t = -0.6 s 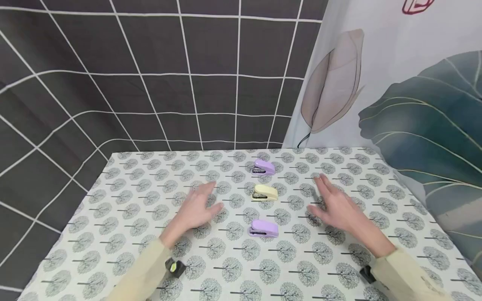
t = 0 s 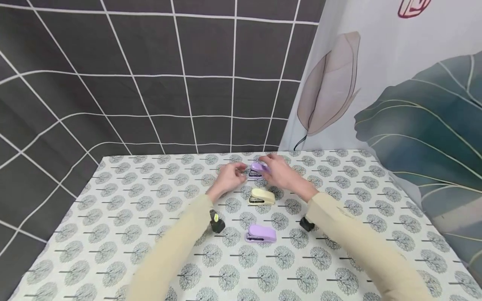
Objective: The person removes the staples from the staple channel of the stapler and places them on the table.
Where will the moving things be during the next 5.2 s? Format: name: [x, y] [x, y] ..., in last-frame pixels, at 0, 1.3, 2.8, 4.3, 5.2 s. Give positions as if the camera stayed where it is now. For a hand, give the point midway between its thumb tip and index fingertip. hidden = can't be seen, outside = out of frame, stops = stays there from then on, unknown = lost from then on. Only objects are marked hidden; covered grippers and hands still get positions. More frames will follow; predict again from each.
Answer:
purple stapler: [258, 170] [262, 171] [268, 172] stops
right hand: [263, 167] [269, 164] [286, 170] [260, 174] [260, 176]

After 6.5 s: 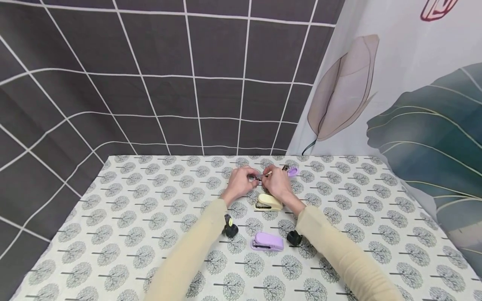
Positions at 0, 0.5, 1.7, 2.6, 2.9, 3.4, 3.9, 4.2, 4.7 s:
silver staple strip: [267, 174] [269, 172] [294, 163] [315, 169] [312, 174] [305, 179] [303, 181] stops
right hand: [266, 176] [268, 176] [294, 164] [314, 170] [312, 177] [309, 181] stops

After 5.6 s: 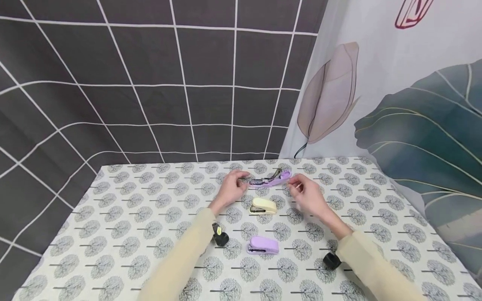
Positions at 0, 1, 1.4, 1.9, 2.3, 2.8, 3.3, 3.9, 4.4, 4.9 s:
pale yellow stapler: [263, 207] [259, 205] [260, 205] [260, 205] [263, 204] [265, 205] [266, 206] [269, 206] stops
left hand: [252, 181] [258, 212] stops
right hand: [293, 187] [259, 205] [261, 205] [262, 204] [270, 202] [277, 201] [280, 202] [288, 202] [293, 206] [298, 201]

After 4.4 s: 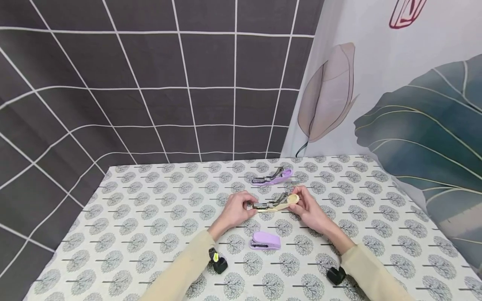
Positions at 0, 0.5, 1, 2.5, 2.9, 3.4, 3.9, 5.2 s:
right hand: [295, 203] [299, 198] [280, 202] [266, 209] [264, 209] [264, 205] [263, 205] [272, 202]

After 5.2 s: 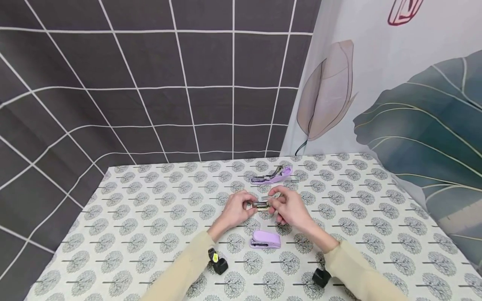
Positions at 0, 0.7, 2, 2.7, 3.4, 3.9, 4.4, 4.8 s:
silver staple strip: [270, 197] [285, 194] [310, 198] [307, 204] stops
right hand: [272, 201] [285, 197] [314, 197] [312, 205] [312, 206] [312, 207] [312, 208] [318, 206]

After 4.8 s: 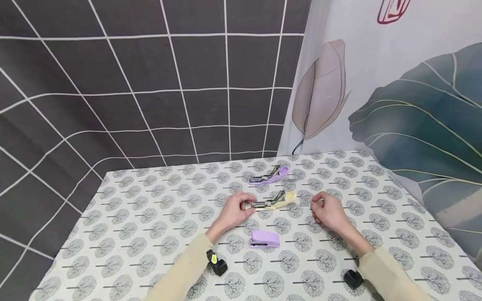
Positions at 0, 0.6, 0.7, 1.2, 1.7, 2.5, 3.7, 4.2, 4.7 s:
purple stapler: [264, 239] [264, 239] [264, 239] [263, 238] [262, 236] [265, 235] [269, 236] [271, 236] [274, 236]
left hand: [259, 207] [253, 208] [251, 213] [258, 244] stops
right hand: [316, 204] [311, 211] [300, 216] [264, 239] [260, 239] [269, 239] [278, 238] [284, 239] [290, 239]

